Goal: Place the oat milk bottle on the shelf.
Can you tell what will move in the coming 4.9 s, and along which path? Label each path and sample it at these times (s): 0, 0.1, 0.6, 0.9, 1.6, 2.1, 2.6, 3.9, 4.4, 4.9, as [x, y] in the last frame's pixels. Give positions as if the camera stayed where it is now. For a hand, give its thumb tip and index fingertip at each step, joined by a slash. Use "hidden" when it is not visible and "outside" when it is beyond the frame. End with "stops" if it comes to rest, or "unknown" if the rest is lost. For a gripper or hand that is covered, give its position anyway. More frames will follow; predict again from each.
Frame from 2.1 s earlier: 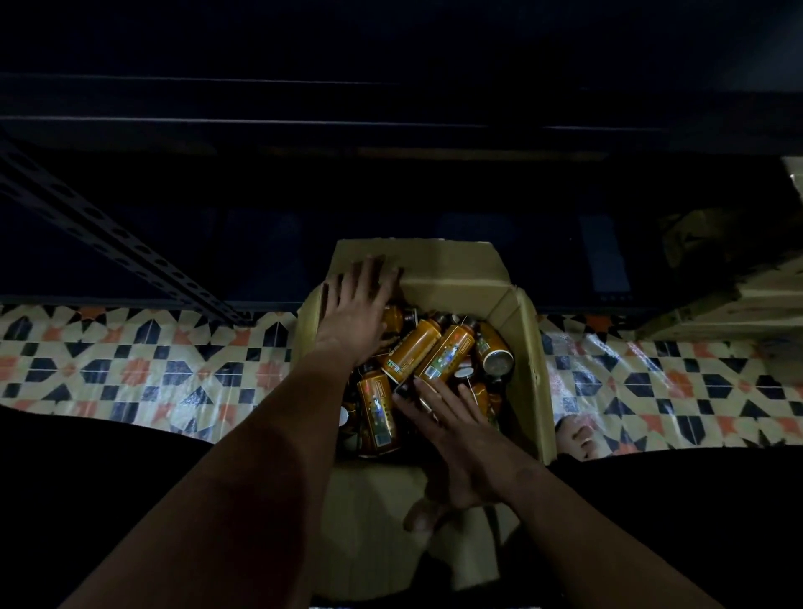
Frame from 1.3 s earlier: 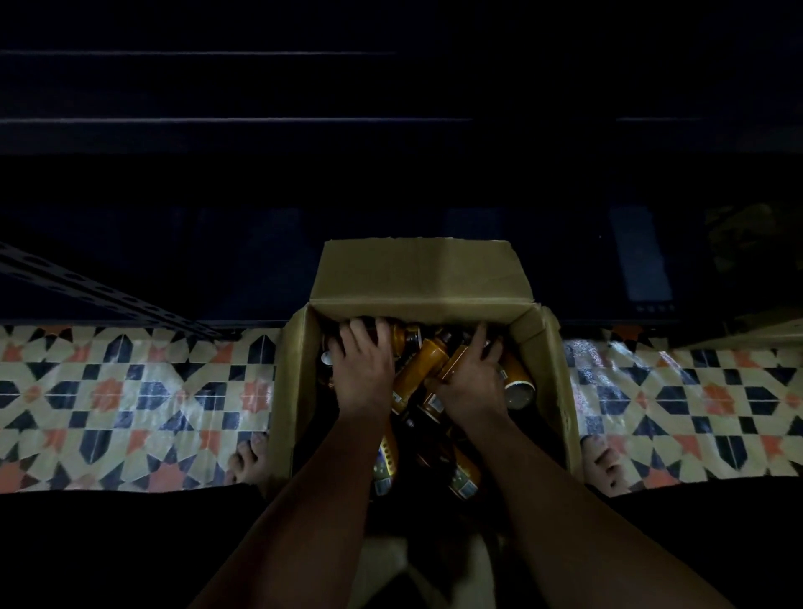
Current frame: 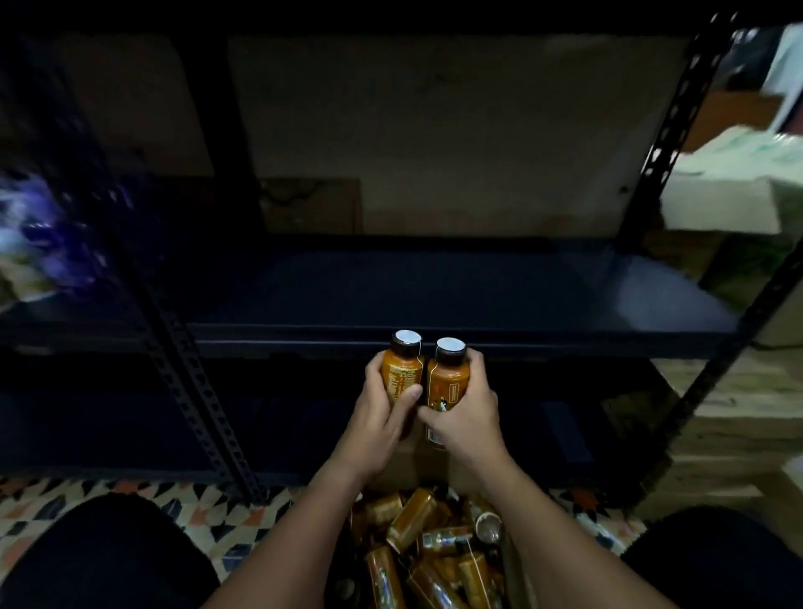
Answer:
orange Oatside bottle: [401, 374] [398, 351] [380, 254] [369, 238] [372, 236] [374, 240] [376, 238] [249, 232] [242, 231] [239, 232]
orange Oatside bottle: [447, 384] [446, 363] [432, 254] [431, 244] [430, 238] [428, 237] [429, 238] [286, 231] [279, 232] [277, 232]
left hand: [417, 384]/[395, 350] [414, 362]/[393, 325] [396, 262]/[374, 223] [383, 240]/[357, 208] [386, 251]/[361, 209] [382, 258]/[355, 213] [391, 251]/[360, 211] [260, 245]/[223, 214] [251, 242]/[217, 212] [250, 243]/[217, 211]
right hand: [413, 411]/[447, 354] [411, 389]/[450, 329] [402, 277]/[436, 221] [406, 266]/[438, 219] [411, 265]/[433, 221] [407, 262]/[438, 222] [405, 261]/[437, 223] [268, 256]/[297, 216] [267, 260]/[290, 216] [265, 260]/[290, 214]

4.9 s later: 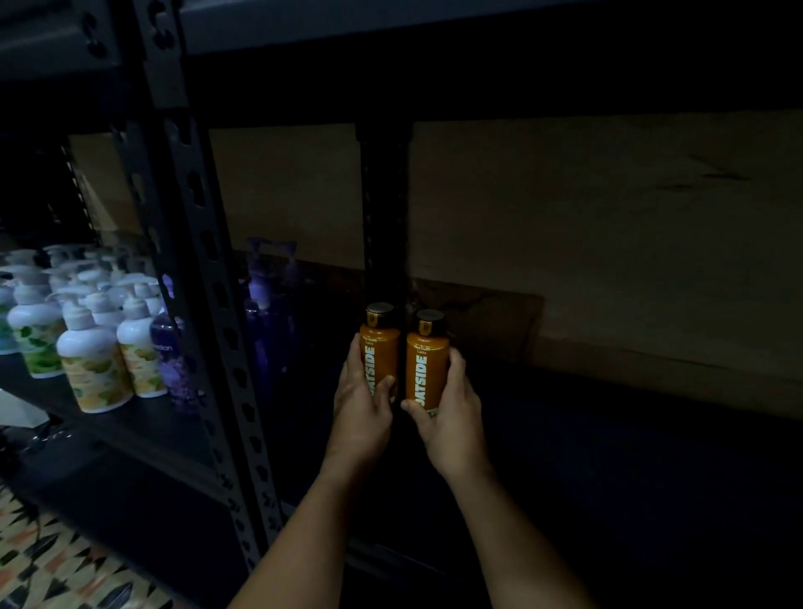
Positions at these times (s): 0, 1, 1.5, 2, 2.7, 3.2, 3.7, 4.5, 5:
orange Oatside bottle: hidden hidden hidden outside outside outside [683, 523] [668, 469] [667, 461]
orange Oatside bottle: hidden hidden outside outside outside outside outside [798, 509] outside
left hand: [390, 375]/[359, 327] [485, 527]/[461, 493] outside outside outside outside [748, 496]/[693, 425] [747, 491]/[621, 377] [730, 497]/[645, 404]
right hand: [405, 402]/[449, 341] [521, 570]/[574, 494] outside outside outside outside [718, 552]/outside [680, 521]/[771, 447] [684, 507]/[784, 448]

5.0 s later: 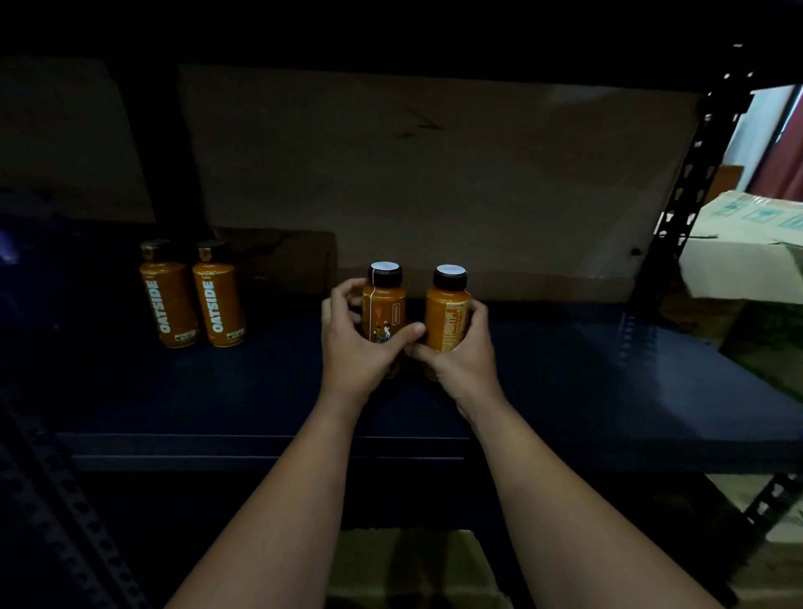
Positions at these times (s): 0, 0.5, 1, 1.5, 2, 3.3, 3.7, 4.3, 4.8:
orange Oatside bottle: [384, 315] [388, 313] [395, 313] [394, 311] [329, 304] [266, 294] stops
orange Oatside bottle: [447, 318] [447, 318] [450, 317] [447, 316] [431, 316] [313, 296] stops
left hand: [418, 328]/[368, 279] [417, 333]/[374, 285] [407, 327]/[379, 282] [412, 328]/[371, 278] [342, 327]/[311, 283] [281, 322]/[245, 283] [281, 323]/[244, 284] [277, 324]/[240, 296] [318, 446]/[308, 425]
right hand: [399, 344]/[454, 296] [408, 348]/[451, 301] [421, 348]/[461, 297] [413, 342]/[464, 293] [405, 344]/[447, 298] [299, 335]/[338, 277] [298, 334]/[338, 276] [295, 336]/[343, 278] [382, 463]/[398, 449]

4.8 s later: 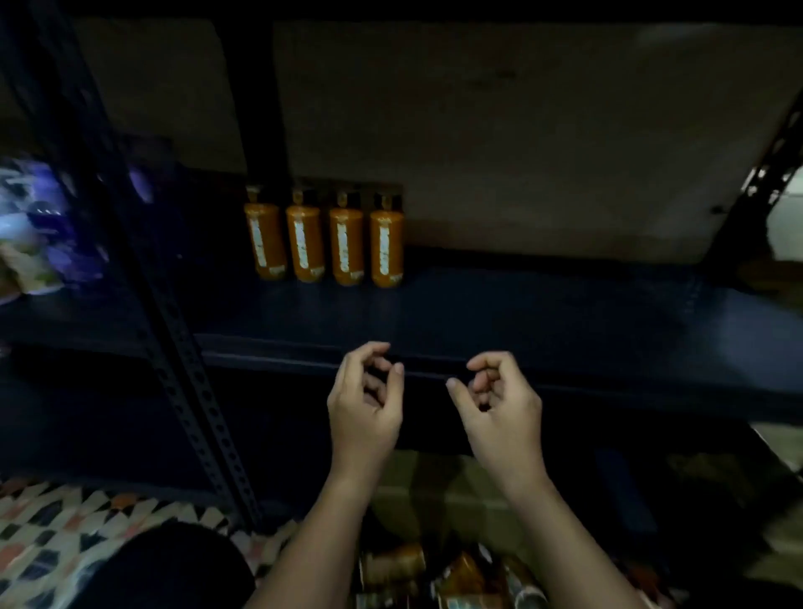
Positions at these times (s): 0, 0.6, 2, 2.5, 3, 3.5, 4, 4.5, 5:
orange Oatside bottle: hidden outside [471, 410] [483, 294] [463, 271] [461, 272] [467, 270] [459, 266] [460, 264]
orange Oatside bottle: hidden hidden [524, 416] [535, 302] [551, 276] [549, 275] [544, 274] stops
left hand: [398, 363]/[390, 345] outside [523, 408]/[483, 357] [532, 274]/[495, 235] [497, 254]/[468, 218] [482, 285]/[456, 236] [489, 290]/[458, 242] [482, 290]/[444, 244] [479, 291]/[445, 244]
right hand: [451, 381]/[466, 370] outside [505, 431]/[516, 358] [517, 304]/[535, 237] [530, 272]/[561, 222] [528, 296]/[555, 251] [516, 299]/[547, 256] [515, 300]/[548, 256] [509, 302]/[542, 259]

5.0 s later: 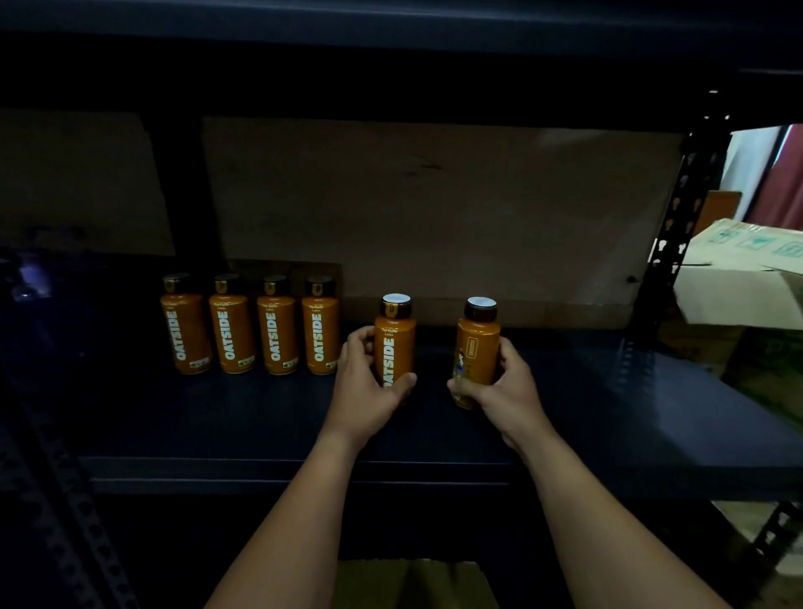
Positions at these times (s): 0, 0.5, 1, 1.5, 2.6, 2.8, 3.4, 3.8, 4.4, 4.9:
orange Oatside bottle: [394, 347] [395, 346] [392, 342] [370, 330] [367, 327] [367, 328] [366, 327] [367, 327] [362, 317] [362, 317]
orange Oatside bottle: [476, 350] [471, 348] [472, 348] [469, 346] [411, 329] [407, 329] [409, 329] [409, 329] [410, 312] [410, 312]
left hand: [415, 374]/[377, 327] [414, 373]/[376, 324] [407, 369]/[371, 323] [381, 360]/[346, 320] [376, 362]/[351, 337] [377, 362]/[352, 337] [377, 362]/[353, 342] [374, 361]/[348, 345] [375, 502]/[365, 486] outside
right hand: [447, 383]/[476, 336] [448, 385]/[479, 334] [448, 388]/[479, 333] [441, 384]/[473, 334] [390, 367]/[429, 314] [390, 367]/[426, 315] [393, 367]/[429, 316] [392, 366]/[436, 316] [401, 496]/[416, 469] outside

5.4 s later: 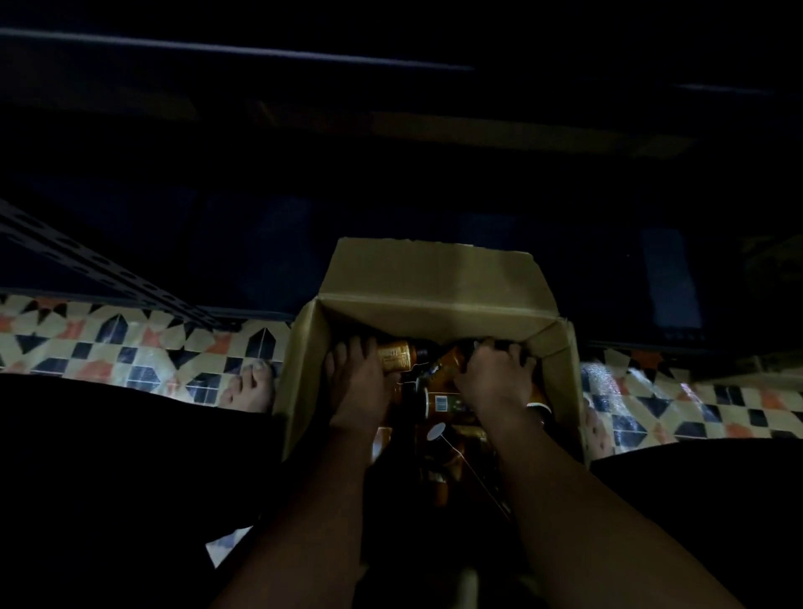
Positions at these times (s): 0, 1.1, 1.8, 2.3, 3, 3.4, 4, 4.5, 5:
orange Oatside bottle: [389, 358] [412, 296] hidden outside outside outside outside outside outside
orange Oatside bottle: [448, 368] [513, 319] hidden hidden hidden outside outside hidden outside
left hand: [397, 368]/[373, 332] [457, 322]/[401, 261] unknown
right hand: [452, 363]/[478, 359] [487, 308]/[528, 231] unknown

